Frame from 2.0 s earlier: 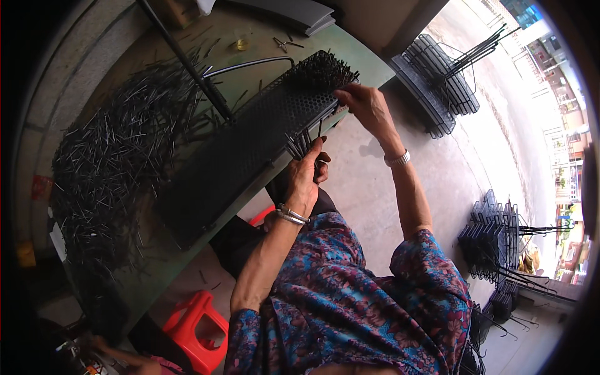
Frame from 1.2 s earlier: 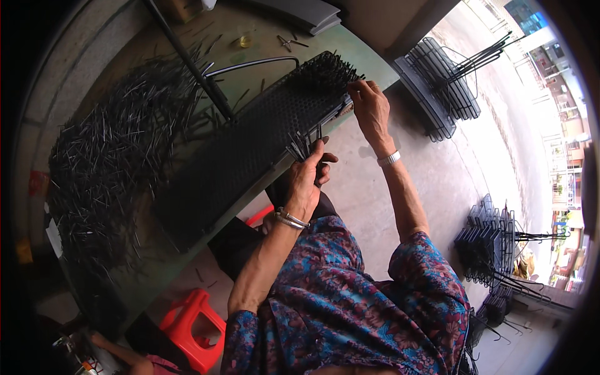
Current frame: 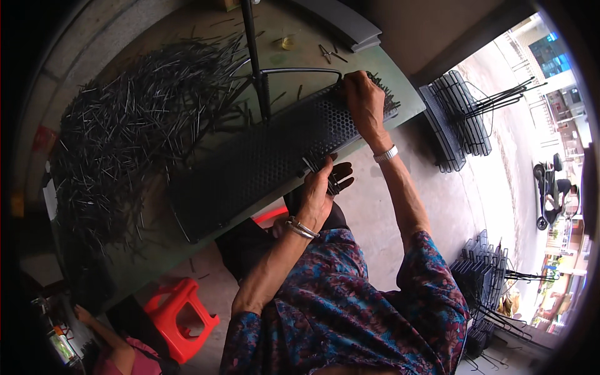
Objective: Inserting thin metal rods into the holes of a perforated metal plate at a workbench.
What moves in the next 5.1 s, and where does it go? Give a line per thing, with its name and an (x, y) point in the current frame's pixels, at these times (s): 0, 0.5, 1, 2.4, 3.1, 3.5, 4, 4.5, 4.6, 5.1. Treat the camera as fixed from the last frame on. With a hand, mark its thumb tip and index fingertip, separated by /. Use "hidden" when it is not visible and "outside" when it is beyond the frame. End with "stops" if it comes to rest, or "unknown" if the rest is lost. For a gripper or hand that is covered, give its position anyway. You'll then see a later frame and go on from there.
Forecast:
right hand: (348, 81)/(350, 79) (338, 82)/(339, 79) (336, 102)/(333, 95) (349, 88)/(349, 86) (338, 116)/(340, 112) (345, 135)/(343, 136) (364, 93)/(364, 91) (357, 93)/(356, 90) (354, 95)/(353, 90) (349, 111)/(351, 103)

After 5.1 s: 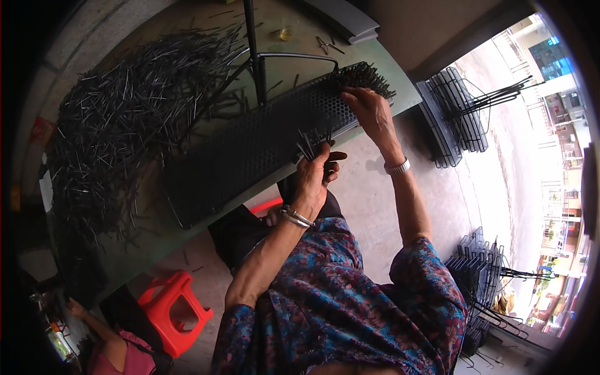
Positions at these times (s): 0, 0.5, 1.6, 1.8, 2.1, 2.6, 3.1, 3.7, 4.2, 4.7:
small bunch of thin dark metal rods: (312, 147) (315, 148) (313, 146) (313, 145) (314, 144) (316, 143) (323, 148) (325, 151) (318, 145) (325, 145)
left hand: (327, 143)/(334, 145) (335, 145)/(338, 144) (326, 143)/(333, 144) (325, 142)/(333, 144) (326, 142)/(334, 143) (331, 141)/(340, 143) (342, 147)/(345, 145) (342, 150)/(345, 149) (334, 142)/(341, 148) (334, 142)/(346, 149)
right hand: (344, 99)/(346, 92) (341, 127)/(340, 131) (359, 86)/(358, 82) (359, 86)/(358, 82) (361, 85)/(362, 83) (350, 108)/(352, 104) (345, 135)/(343, 136) (352, 132)/(351, 135) (375, 113)/(374, 113) (382, 90)/(384, 90)

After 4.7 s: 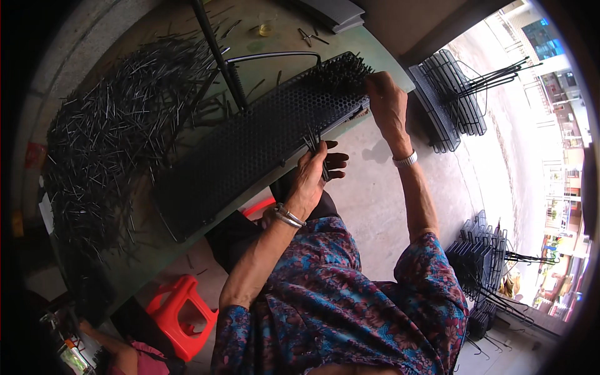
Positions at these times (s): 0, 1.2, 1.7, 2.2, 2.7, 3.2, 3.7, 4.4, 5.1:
left hand: (322, 141)/(335, 146) (322, 142)/(329, 148) (323, 140)/(325, 154) (318, 138)/(328, 146) (320, 140)/(327, 150) (333, 146)/(341, 154) (325, 142)/(336, 149) (319, 144)/(332, 148) (319, 142)/(332, 147)
right hand: (369, 81)/(372, 80) (350, 82)/(354, 81) (353, 81)/(352, 80) (352, 82)/(353, 80) (338, 108)/(336, 101) (340, 129)/(338, 131) (382, 83)/(379, 81) (372, 89)/(369, 85) (364, 89)/(367, 84)

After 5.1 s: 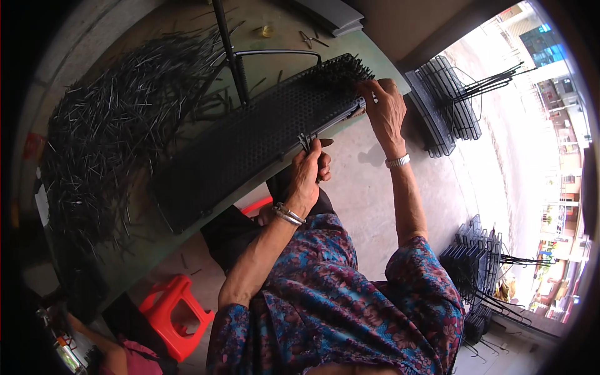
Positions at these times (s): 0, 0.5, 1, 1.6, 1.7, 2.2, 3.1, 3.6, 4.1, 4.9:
small bunch of thin dark metal rods: (307, 143) (309, 142) (306, 142) (307, 145) (308, 141) (304, 136) (298, 134) (293, 142) (299, 141) (304, 144)
left hand: (318, 138)/(330, 143) (319, 137)/(332, 143) (316, 138)/(330, 143) (315, 140)/(323, 144) (314, 139)/(323, 142) (308, 138)/(319, 139) (300, 136)/(310, 143) (299, 134)/(305, 138) (298, 133)/(310, 137) (307, 139)/(322, 148)
right hand: (362, 89)/(365, 84) (323, 128)/(322, 126) (320, 120)/(320, 125) (327, 65)/(327, 65) (325, 63)/(325, 62) (318, 66)/(319, 64) (306, 67)/(310, 63) (301, 124)/(301, 122) (312, 118)/(310, 119) (333, 66)/(331, 63)

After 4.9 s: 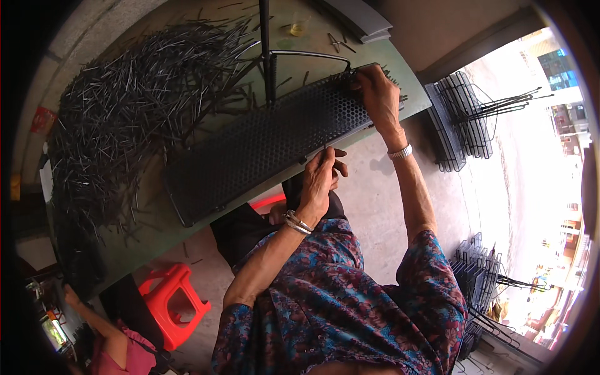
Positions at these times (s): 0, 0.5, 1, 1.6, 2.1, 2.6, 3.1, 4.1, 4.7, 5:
left hand: (329, 145)/(343, 155) (329, 146)/(342, 156) (332, 146)/(347, 154) (333, 145)/(347, 153) (337, 152)/(344, 157) (328, 162)/(339, 168) (322, 173)/(334, 179) (251, 182)/(277, 183) (145, 169)/(153, 166) (143, 149)/(156, 150)
right hand: (362, 75)/(360, 72) (351, 78)/(349, 72) (347, 80)/(343, 74) (348, 99)/(348, 93) (372, 81)/(374, 78) (364, 79)/(367, 77) (358, 80)/(359, 75) (314, 90)/(311, 86) (151, 118)/(172, 100) (147, 108)/(172, 100)

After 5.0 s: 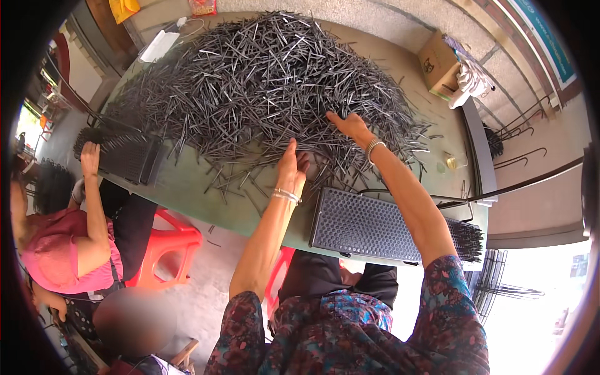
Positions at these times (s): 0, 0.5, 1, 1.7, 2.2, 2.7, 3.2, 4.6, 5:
large handful of thin dark metal rods: hidden (320, 140) (331, 141) (339, 126) (329, 123) (321, 122) (319, 123) (284, 136) (290, 135)
left hand: (292, 137)/(295, 148) (302, 120)/(305, 134) (323, 129)/(322, 133) (332, 101)/(339, 107) (317, 100)/(331, 107) (297, 94)/(309, 101) (292, 98)/(309, 101) (286, 145)/(284, 137) (304, 147)/(287, 142)
right hand: (326, 114)/(346, 129) (325, 121)/(343, 137) (329, 129)/(338, 129) (346, 122)/(339, 106) (332, 122)/(329, 107) (334, 136)/(335, 123) (341, 135)/(343, 142) (263, 145)/(290, 121) (275, 138)/(291, 120)

